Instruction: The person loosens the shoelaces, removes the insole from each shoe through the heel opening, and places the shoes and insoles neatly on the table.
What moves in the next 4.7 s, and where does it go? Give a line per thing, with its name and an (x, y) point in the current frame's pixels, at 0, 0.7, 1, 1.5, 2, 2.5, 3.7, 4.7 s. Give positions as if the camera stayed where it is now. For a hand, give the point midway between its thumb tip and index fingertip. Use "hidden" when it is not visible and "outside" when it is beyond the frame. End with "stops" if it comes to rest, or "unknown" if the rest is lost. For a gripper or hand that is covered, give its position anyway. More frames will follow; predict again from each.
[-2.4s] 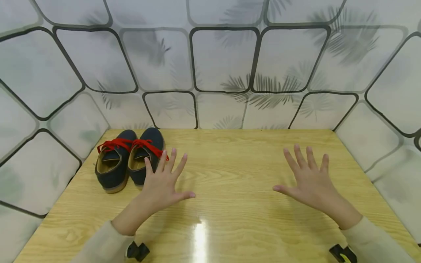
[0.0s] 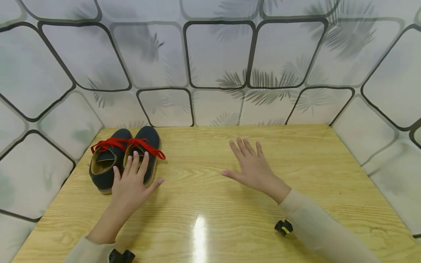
left hand: (156, 166) (144, 165) (141, 165) (137, 167) (133, 170) (133, 171) stops

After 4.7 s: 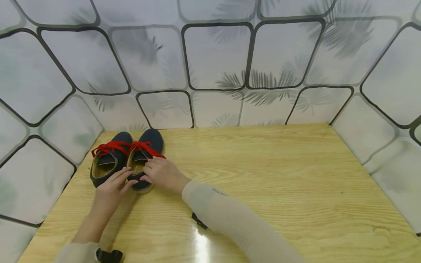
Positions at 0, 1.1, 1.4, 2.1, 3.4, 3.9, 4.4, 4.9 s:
navy shoe with red laces: (145, 159) (146, 159) (148, 161) (151, 163) (158, 171) (158, 171) (165, 171) (175, 170)
red shoelace: (143, 146) (142, 146) (144, 148) (147, 149) (153, 156) (153, 156) (161, 155) (171, 154)
left hand: (135, 176) (135, 176) (139, 178) (144, 182) (143, 179) (143, 180) (152, 179) (162, 178)
right hand: (143, 174) (141, 174) (146, 175) (149, 181) (163, 173) (166, 172) (175, 173) (185, 172)

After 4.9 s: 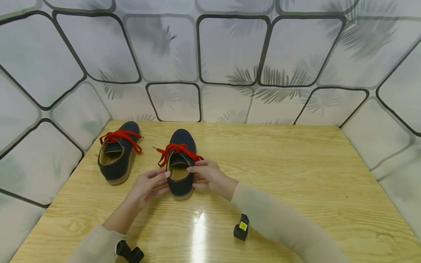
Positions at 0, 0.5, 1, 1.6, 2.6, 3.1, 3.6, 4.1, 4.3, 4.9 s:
navy shoe with red laces: (181, 164) (193, 164) (202, 164) (210, 168) (221, 174) (229, 175) (235, 177) (237, 182) stops
red shoelace: (178, 148) (190, 147) (199, 148) (207, 151) (219, 157) (226, 159) (232, 161) (233, 164) stops
left hand: (168, 170) (180, 170) (191, 169) (198, 173) (211, 180) (219, 182) (224, 185) (225, 189) (224, 189) (216, 181)
right hand: (190, 166) (203, 167) (212, 168) (221, 172) (234, 179) (242, 181) (248, 184) (249, 188) (249, 189) (268, 173)

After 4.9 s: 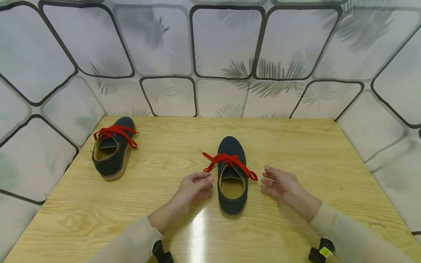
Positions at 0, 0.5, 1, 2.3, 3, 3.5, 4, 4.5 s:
left hand: (212, 176) (198, 157) (201, 153) (207, 144) (210, 139) (197, 141) (188, 151) (176, 152)
right hand: (264, 167) (253, 174) (249, 176) (256, 162) (254, 151) (262, 148) (269, 148) (288, 146)

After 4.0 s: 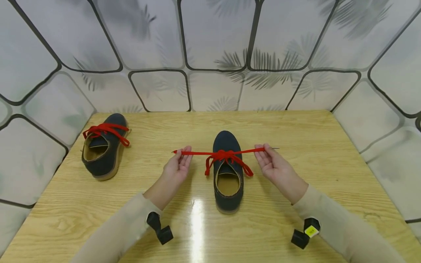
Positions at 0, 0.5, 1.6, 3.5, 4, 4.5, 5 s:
left hand: (182, 148) (170, 149) (114, 137) (157, 155) (177, 157) (199, 157) (215, 156)
right hand: (265, 143) (284, 140) unknown

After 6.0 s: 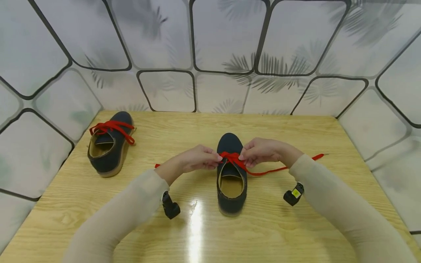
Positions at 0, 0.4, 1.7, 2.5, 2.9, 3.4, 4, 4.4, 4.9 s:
left hand: (221, 161) (223, 159) (216, 144) (217, 140) (201, 133) (182, 132) (156, 131) (163, 142) (178, 160)
right hand: (241, 160) (240, 160) (241, 147) (254, 135) (261, 130) (273, 128) (295, 127) (296, 132) (293, 143)

